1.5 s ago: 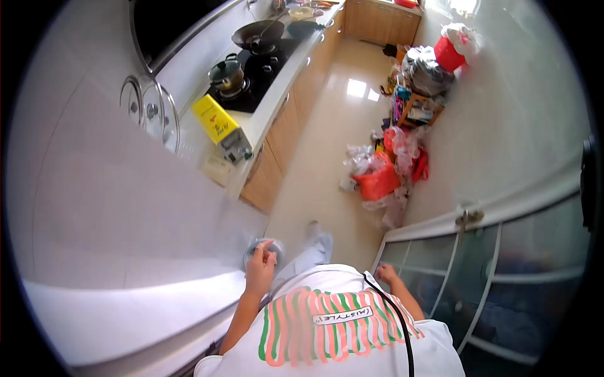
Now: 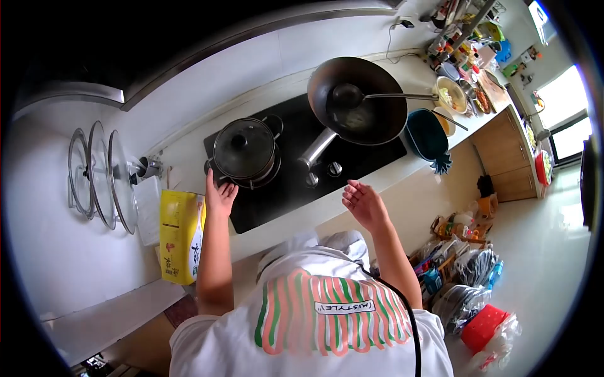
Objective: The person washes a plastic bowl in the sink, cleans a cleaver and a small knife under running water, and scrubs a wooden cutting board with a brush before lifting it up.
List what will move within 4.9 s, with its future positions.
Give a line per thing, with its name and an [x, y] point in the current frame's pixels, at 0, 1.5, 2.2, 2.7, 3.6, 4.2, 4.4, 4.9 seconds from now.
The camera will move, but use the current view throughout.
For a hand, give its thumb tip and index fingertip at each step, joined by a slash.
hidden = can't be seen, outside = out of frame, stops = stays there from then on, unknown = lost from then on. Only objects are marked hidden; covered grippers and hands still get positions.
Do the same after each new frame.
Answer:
teal pineapple-shaped plastic bowl: [427, 135] [424, 136] [493, 179] [507, 143] [526, 134] [534, 139] [535, 130] [522, 106]
left hand: [209, 172]/[218, 177] [390, 174]/[400, 165] [409, 136]/[409, 126] [495, 127]/[491, 118] [527, 110]/[523, 103] [540, 96]/[540, 92] [525, 96]/[528, 92] [525, 102]/[520, 94]
right hand: [362, 185]/[351, 183] [444, 148]/[453, 145] [499, 192]/[497, 192] [514, 155]/[511, 154] [532, 144]/[530, 144] [538, 146]/[537, 146] [539, 136]/[537, 137] [535, 113]/[533, 115]

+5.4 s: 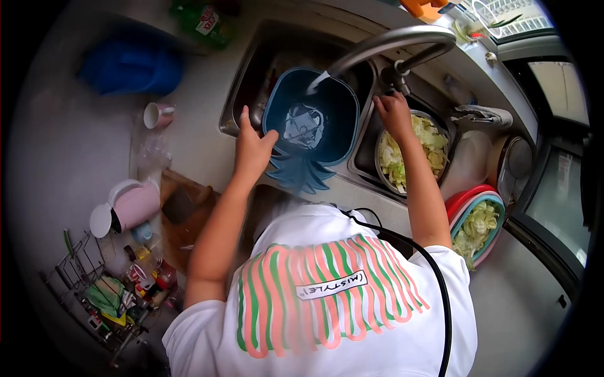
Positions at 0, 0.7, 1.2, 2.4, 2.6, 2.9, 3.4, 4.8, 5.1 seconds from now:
teal pineapple-shaped plastic bowl: [311, 120] [277, 114] [286, 85] [305, 80] [306, 96] [283, 88] [269, 71] [302, 106] [316, 112]
left hand: [274, 133]/[247, 111] [246, 121]/[217, 92] [260, 108]/[231, 94] [279, 102]/[252, 90] [270, 109]/[237, 90] [251, 102]/[218, 70] [225, 87]/[252, 61] [266, 110]/[233, 96] [273, 129]/[237, 125]
right hand: [375, 100]/[382, 108] [374, 86]/[377, 93] [392, 108]/[392, 99] [396, 164]/[391, 159] [395, 165]/[391, 162] [392, 165]/[387, 162] [394, 135]/[395, 124] [349, 99]/[358, 102] [346, 129]/[346, 123]

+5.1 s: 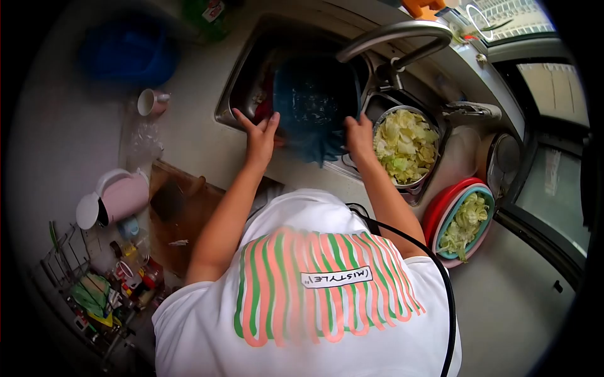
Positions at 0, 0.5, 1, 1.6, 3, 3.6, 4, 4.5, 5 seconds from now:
teal pineapple-shaped plastic bowl: [316, 101] [299, 95] [262, 96] [246, 93] [257, 111] [309, 104] [305, 97] [304, 82] [222, 138]
left hand: [274, 115]/[236, 111] [214, 189]/[195, 181] [195, 213]/[184, 206] [194, 214]/[182, 210] [220, 151]/[192, 141] [239, 148]/[212, 131] [209, 142]/[189, 132] [222, 162]/[212, 149] [159, 180]/[145, 176]
right hand: [345, 119]/[344, 114] [325, 94]/[325, 88] [265, 90]/[263, 74] [242, 92]/[237, 71] [277, 133]/[241, 113] [339, 118]/[318, 88] [335, 101]/[313, 72] [334, 91]/[316, 59] [226, 136]/[224, 126]

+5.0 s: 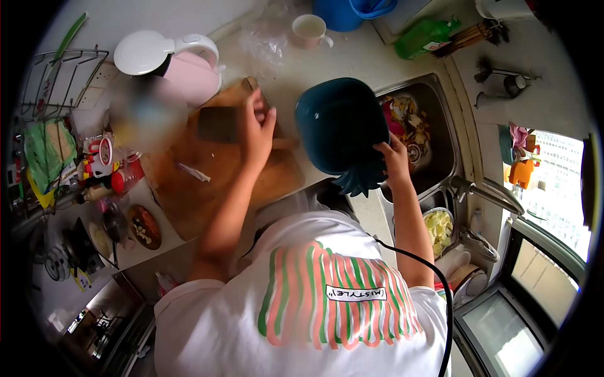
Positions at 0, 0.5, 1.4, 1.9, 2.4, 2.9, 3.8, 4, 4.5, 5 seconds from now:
teal pineapple-shaped plastic bowl: [342, 127] [321, 116] [270, 60] [257, 41] stops
clear plastic bag: [264, 42] [263, 36] [114, 116] [161, 182] [168, 170] [155, 134] [119, 231] [125, 237] [134, 235] [162, 223]
left hand: [274, 109]/[262, 90] [241, 50]/[242, 25] [113, 165]/[116, 137] [153, 170]/[176, 127] [167, 145]/[187, 115] [163, 129]/[170, 114] [123, 251]/[121, 239] [131, 263]/[129, 252] [132, 252]/[129, 276] [145, 210]/[127, 206]
right hand: [377, 144]/[374, 132] [358, 126]/[357, 121] [312, 72]/[317, 72] [297, 80]/[303, 71] [311, 67]/[333, 54] [399, 154]/[401, 143] [332, 153]/[325, 146] [399, 141]/[399, 133] [326, 131]/[324, 118] [366, 149]/[364, 144]

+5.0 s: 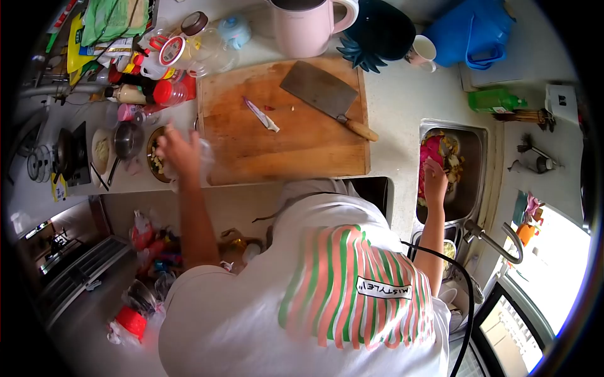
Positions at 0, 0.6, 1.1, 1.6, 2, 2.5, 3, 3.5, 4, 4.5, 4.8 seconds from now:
clear plastic bag: [193, 156] [147, 148] stops
cleaver with wooden handle: [319, 90] [319, 90] [319, 90] [319, 90] [319, 90] [319, 90] [319, 90] [368, 82] [410, 79] [461, 135] [467, 202]
small pink-and-white knife: [261, 115] [261, 115] [257, 116] [239, 129] [244, 125] [243, 125] [258, 117] [251, 124] [265, 122] [363, 129] [435, 156]
left hand: [190, 131]/[171, 118] [214, 120]/[194, 107] [263, 131]/[238, 112] [236, 142]/[218, 131] [239, 139]/[220, 129] [239, 137]/[221, 128] [252, 129]/[237, 118] [246, 139]/[230, 127] [259, 136]/[244, 125] [363, 150]/[357, 117] [433, 187]/[432, 146]
right hand: [429, 165]/[428, 161] [401, 141]/[399, 137] [280, 118]/[272, 112] [290, 108]/[286, 99] [287, 118]/[282, 111] [304, 130]/[296, 124] [370, 142]/[373, 119] [405, 130]/[395, 138] [445, 138]/[428, 140] [459, 183]/[447, 183] [461, 211]/[454, 210]

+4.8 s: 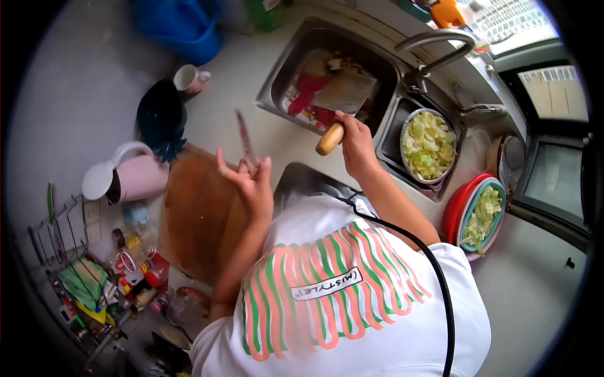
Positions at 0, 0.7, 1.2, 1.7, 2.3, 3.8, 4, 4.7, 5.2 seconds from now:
cleaver with wooden handle: [343, 92] [386, 79] [369, 74] [365, 63] [378, 63] [374, 99] [354, 81] [335, 78] [233, 86]
small pink-and-white knife: [245, 138] [321, 83] [330, 54] [321, 43] [344, 37] [350, 109] [301, 130] [177, 223] [168, 231]
left hand: [267, 159]/[222, 148] [350, 78]/[319, 82] [349, 62]/[305, 55] [344, 55]/[299, 50] [364, 46]/[321, 38] [364, 108]/[315, 83] [309, 123]/[270, 110] [169, 235]/[167, 224] [172, 240]/[159, 237]
right hand: [339, 113]/[334, 121] [382, 85]/[362, 83] [414, 82]/[410, 83] [417, 101]/[415, 94] [418, 103]/[416, 93] [361, 106]/[358, 112] [368, 104]/[366, 104] [348, 88]/[350, 90] [276, 88]/[274, 80]

